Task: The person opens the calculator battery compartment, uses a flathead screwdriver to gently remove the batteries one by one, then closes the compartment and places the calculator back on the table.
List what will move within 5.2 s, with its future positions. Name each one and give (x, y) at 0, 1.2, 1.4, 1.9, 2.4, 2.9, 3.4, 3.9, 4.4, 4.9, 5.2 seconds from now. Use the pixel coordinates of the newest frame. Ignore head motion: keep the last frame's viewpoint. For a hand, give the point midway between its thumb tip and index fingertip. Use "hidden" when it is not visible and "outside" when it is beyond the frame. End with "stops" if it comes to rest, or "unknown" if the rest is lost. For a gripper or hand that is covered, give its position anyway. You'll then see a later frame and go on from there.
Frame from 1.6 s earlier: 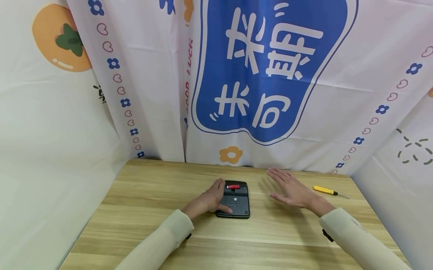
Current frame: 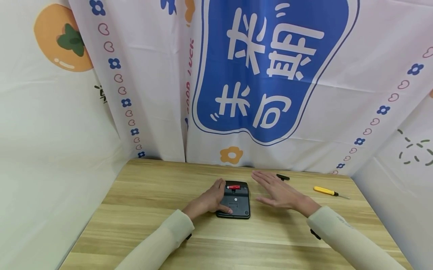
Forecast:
right hand: (248, 186) (237, 186) (235, 187) (230, 189) (228, 190) stops

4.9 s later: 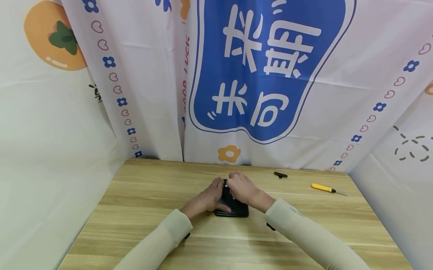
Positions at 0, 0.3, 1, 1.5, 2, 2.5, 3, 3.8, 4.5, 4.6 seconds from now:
red battery: (227, 185) (227, 185) (228, 182) (231, 179) (235, 179) (235, 179) (238, 178) (249, 177) (263, 177) (265, 177)
right hand: (225, 188) (224, 188) (224, 183) (224, 181) (228, 176) (228, 176) (231, 175) (242, 175) (256, 175) (257, 175)

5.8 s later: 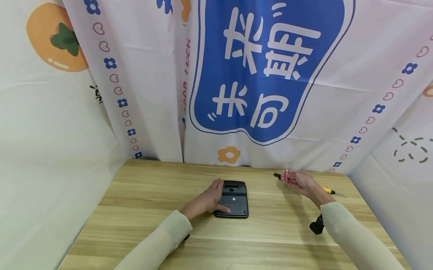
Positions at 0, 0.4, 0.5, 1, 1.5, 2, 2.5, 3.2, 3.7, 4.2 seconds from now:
red battery: (286, 175) (292, 174) (293, 174) (297, 174) (299, 172) (300, 173) (299, 177) (299, 179) (299, 178) hidden
right hand: (278, 173) (285, 172) (286, 172) (290, 172) (290, 172) (291, 176) (290, 178) (289, 179) (290, 181) (282, 177)

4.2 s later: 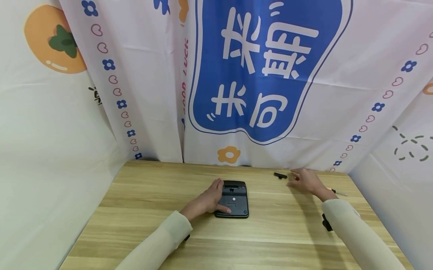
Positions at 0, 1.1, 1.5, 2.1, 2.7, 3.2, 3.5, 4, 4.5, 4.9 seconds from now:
right hand: (282, 176) (272, 175) (272, 175) (271, 175) (270, 174) (271, 172) (273, 172) (275, 170) stops

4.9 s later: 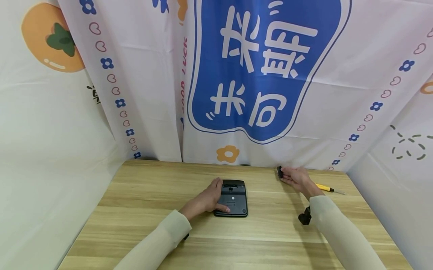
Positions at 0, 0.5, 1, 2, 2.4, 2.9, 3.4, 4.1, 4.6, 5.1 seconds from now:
black battery cover: (280, 172) (278, 173) (274, 174) (266, 175) (262, 175) (257, 176) (254, 177) (248, 179) (244, 180) (240, 180)
right hand: (274, 169) (273, 169) (268, 170) (261, 171) (257, 171) (252, 173) (249, 174) (243, 175) (239, 176) (235, 177)

